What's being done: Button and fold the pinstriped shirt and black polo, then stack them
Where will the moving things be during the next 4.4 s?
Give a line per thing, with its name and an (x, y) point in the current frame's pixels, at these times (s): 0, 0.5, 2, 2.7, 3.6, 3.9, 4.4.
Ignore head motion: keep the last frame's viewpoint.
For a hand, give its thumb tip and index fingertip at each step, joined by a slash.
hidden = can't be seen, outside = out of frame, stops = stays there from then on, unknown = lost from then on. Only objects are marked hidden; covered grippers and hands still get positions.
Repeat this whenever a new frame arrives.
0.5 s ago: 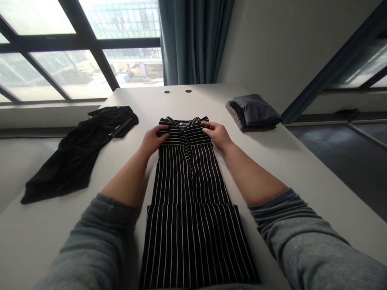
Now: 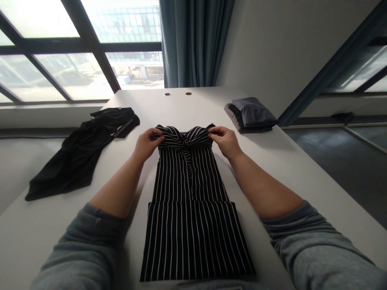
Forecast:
black pinstriped shirt: (190, 197) (190, 207) (193, 207) (193, 215) stops
left hand: (164, 138)/(162, 134) (165, 152)/(163, 141) (169, 147)/(165, 144) (156, 177)/(166, 176) (178, 174)/(181, 159) (177, 176)/(180, 160) (166, 161)/(158, 146)
right hand: (207, 134)/(207, 132) (205, 152)/(203, 144) (205, 144)/(205, 141) (218, 176)/(208, 178) (196, 175)/(192, 157) (195, 176)/(192, 159) (202, 169)/(213, 150)

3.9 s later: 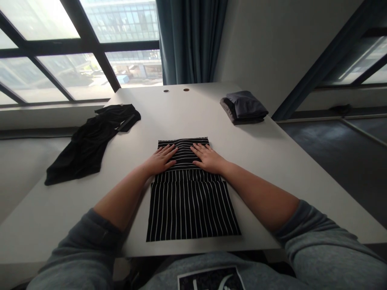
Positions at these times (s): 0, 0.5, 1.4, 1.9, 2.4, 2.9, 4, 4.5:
black pinstriped shirt: (189, 189) (189, 188) (189, 188) (190, 187) (190, 184) (191, 197) (194, 217) (190, 205)
left hand: (175, 163)/(178, 149) (165, 150)/(158, 137) (166, 150)/(155, 141) (169, 148)/(166, 144) (163, 145)/(159, 144) (151, 175)/(152, 169) (183, 216)/(186, 202) (191, 213)/(191, 191)
right hand: (192, 163)/(189, 148) (198, 156)/(208, 140) (198, 152)/(208, 133) (201, 143)/(200, 137) (205, 140)/(204, 136) (219, 168)/(220, 161) (228, 216)/(211, 208) (196, 206)/(196, 185)

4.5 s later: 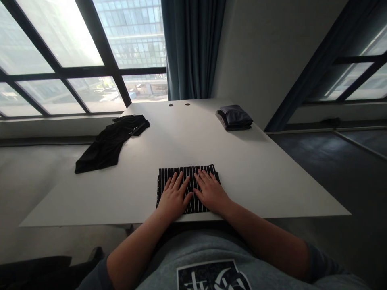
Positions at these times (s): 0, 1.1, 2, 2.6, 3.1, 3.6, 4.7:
black pinstriped shirt: (189, 188) (190, 189) (191, 191) (207, 163) (230, 129) (240, 109) (237, 113)
left hand: (190, 193)/(190, 177) (165, 188)/(160, 180) (168, 186)/(167, 175) (191, 147)/(196, 140) (218, 112)/(226, 108) (240, 94)/(245, 91) (182, 154)/(183, 149)
right hand: (194, 188)/(194, 174) (211, 187)/(217, 176) (215, 188)/(208, 169) (231, 173)/(226, 159) (245, 140)/(247, 128) (243, 117)/(250, 110) (205, 160)/(204, 151)

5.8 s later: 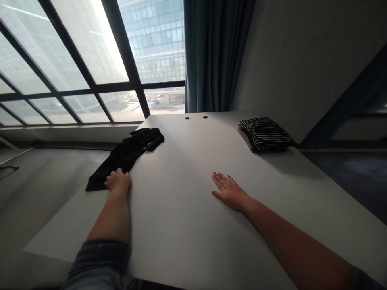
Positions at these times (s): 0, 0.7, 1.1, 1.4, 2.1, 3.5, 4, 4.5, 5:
black polo shirt: (123, 158) (136, 162) (155, 177) (166, 185) (163, 196) (190, 200) (187, 203) (188, 203) (193, 207)
left hand: (127, 172)/(121, 171) (151, 179)/(150, 178) (184, 200)/(184, 199) (195, 224)/(197, 208) (130, 234)/(124, 237) (145, 157)/(140, 156) (153, 204)/(157, 194) (151, 232)/(157, 211) (165, 193)/(167, 184)
right hand: (212, 191)/(210, 177) (213, 192)/(211, 177) (214, 190)/(211, 179) (208, 205)/(199, 197) (205, 245)/(207, 247) (229, 164)/(233, 158) (222, 198)/(215, 187) (233, 232)/(223, 208) (238, 192)/(232, 180)

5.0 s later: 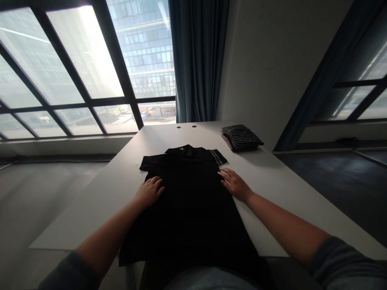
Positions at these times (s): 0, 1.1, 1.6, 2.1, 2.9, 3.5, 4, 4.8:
black polo shirt: (187, 203) (196, 193) (189, 192) (188, 190) (187, 189) (187, 192) (189, 194) (192, 193)
left hand: (163, 187)/(164, 180) (181, 154)/(176, 151) (160, 156)/(156, 153) (153, 155)/(152, 152) (160, 204)/(163, 190) (172, 230)/(179, 205) (173, 188)/(177, 183) (184, 156)/(185, 156)
right hand: (221, 181)/(216, 172) (221, 156)/(223, 155) (219, 156)/(221, 153) (218, 157)/(219, 152) (218, 202)/(210, 186) (229, 239)/(211, 216) (211, 196)/(205, 190) (188, 156)/(186, 155)

